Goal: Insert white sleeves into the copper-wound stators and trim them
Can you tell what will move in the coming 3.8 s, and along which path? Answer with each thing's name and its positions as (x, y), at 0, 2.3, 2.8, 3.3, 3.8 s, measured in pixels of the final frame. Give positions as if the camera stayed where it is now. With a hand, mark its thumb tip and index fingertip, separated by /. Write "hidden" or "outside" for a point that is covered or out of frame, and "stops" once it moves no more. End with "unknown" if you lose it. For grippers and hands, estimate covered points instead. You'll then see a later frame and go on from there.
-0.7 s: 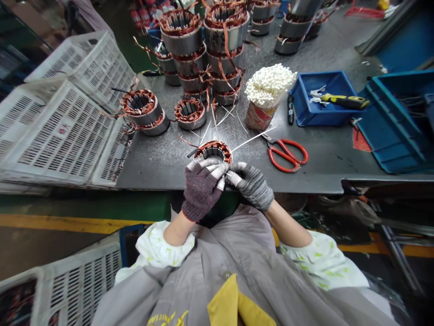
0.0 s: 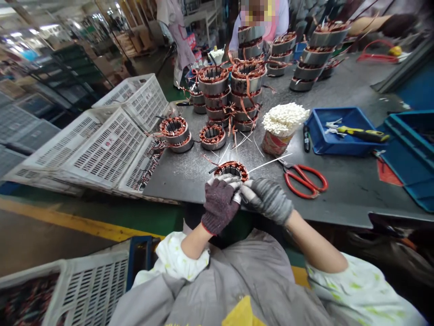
copper-wound stator: (231, 175) (242, 180) (239, 179) stops
red-handled scissors: (300, 177) hidden (277, 198) (280, 190) (275, 205)
left hand: (239, 192)/(241, 185) (249, 189)/(243, 181) (238, 192)/(237, 188) (235, 195)/(232, 180) (226, 192)/(223, 176)

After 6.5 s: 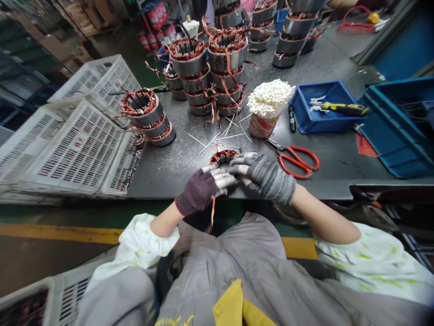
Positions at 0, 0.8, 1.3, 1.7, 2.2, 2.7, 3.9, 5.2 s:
thin white sleeve: hidden hidden hidden hidden (244, 189) (243, 189) hidden (266, 163)
left hand: (222, 186)/(234, 179) (229, 179)/(226, 164) (228, 175)/(232, 168) (228, 179)/(230, 171) (227, 180)/(230, 172) (230, 179)/(231, 172) (234, 179)/(235, 171) (230, 189)/(230, 183)
right hand: (242, 177)/(230, 170) (227, 184)/(227, 174) (281, 123)/(274, 131) (300, 96)/(296, 98) (271, 219)/(263, 219) (259, 212)/(251, 209) (240, 177)/(241, 182) (240, 179)/(236, 183)

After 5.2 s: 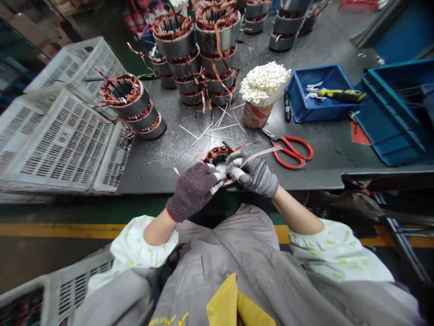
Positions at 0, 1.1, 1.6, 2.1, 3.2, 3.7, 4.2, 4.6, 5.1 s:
copper-wound stator: (220, 164) (214, 162) (213, 156) stops
thin white sleeve: (260, 154) hidden (221, 121) (240, 127) stops
thin white sleeve: hidden hidden (264, 133) (236, 181) (219, 157) (227, 167) hidden hidden hidden
left hand: (222, 182)/(223, 176) (218, 178)/(224, 169) (220, 171)/(223, 163) (220, 171)/(221, 165) (221, 164)/(212, 151) (222, 167)/(226, 160) (225, 172)/(228, 163) (223, 170)/(223, 163) (225, 169)/(221, 164)
right hand: (232, 172)/(229, 176) (284, 81)/(284, 89) (277, 145)/(275, 139) (255, 205)/(250, 208) (228, 177)/(231, 175) (229, 169)/(235, 173) (229, 167)/(224, 168) (231, 162)/(233, 168) (219, 169)/(221, 167)

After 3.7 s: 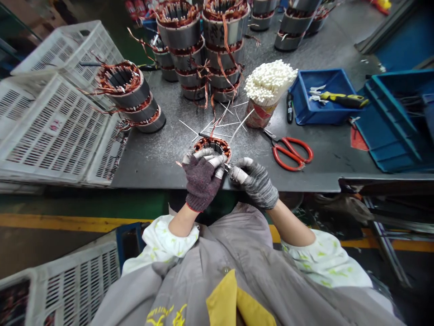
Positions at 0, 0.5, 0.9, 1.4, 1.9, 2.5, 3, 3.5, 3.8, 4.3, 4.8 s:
thin white sleeve: (241, 126) (242, 126) (241, 125) (240, 127) (247, 131) (240, 123) (227, 115) (214, 117) (215, 113) stops
thin white sleeve: (227, 166) hidden hidden hidden (244, 162) (242, 151) (247, 139) (242, 133) (241, 131) (244, 128) (243, 127)
left hand: (222, 166)/(226, 159) (224, 171)/(228, 162) (222, 169)/(223, 162) (224, 168)/(220, 163) (207, 178)/(207, 162) (207, 174)/(209, 166) (204, 176)/(213, 171) (214, 175)/(217, 170) (215, 172)/(218, 164) stops
right hand: (228, 168)/(234, 172) (228, 167)/(223, 167) (232, 161)/(233, 167) (218, 168)/(220, 166) (229, 166)/(219, 156) (217, 161)/(214, 162) (218, 160)/(217, 163) (282, 88)/(283, 85) (285, 110)/(282, 108) (250, 208)/(240, 207) (241, 197)/(232, 198)

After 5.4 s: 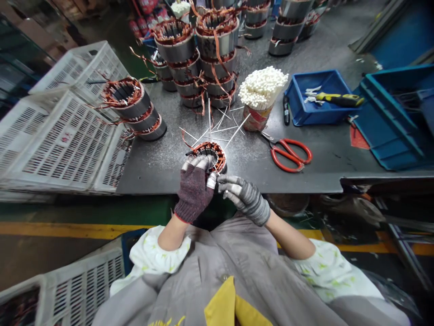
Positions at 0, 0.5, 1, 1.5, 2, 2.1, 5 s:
thin white sleeve: (218, 174) (229, 184) (224, 177) (219, 167) hidden hidden hidden
left hand: (212, 174)/(212, 159) (213, 172)/(213, 158) (214, 171)/(208, 154) (214, 169)/(216, 163) (215, 173)/(219, 165) (215, 173)/(218, 165) (213, 177)/(215, 171)
right hand: (223, 188)/(215, 188) (222, 182)/(224, 185) (218, 178)/(219, 181) (228, 178)/(222, 175) (218, 173)/(221, 173) (218, 173)/(222, 172) unknown

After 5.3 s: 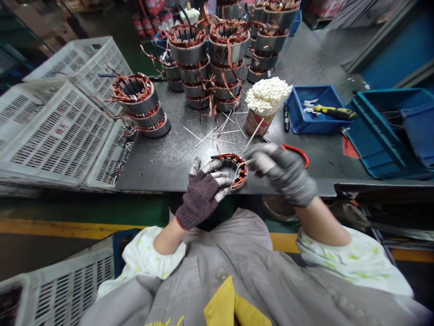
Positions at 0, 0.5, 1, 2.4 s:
copper-wound stator: (229, 172) (224, 164) (221, 157) (220, 160)
red-handled scissors: (293, 155) (281, 156) (296, 165) (260, 181)
thin white sleeve: (253, 136) (246, 133) (246, 127) hidden
left hand: (229, 188)/(232, 183) (216, 174)/(217, 166) (219, 169)/(218, 168) (211, 166)/(215, 162)
right hand: (253, 152)/(244, 153) (284, 167)/(289, 158) (286, 167)/(286, 155) (253, 186)/(258, 168)

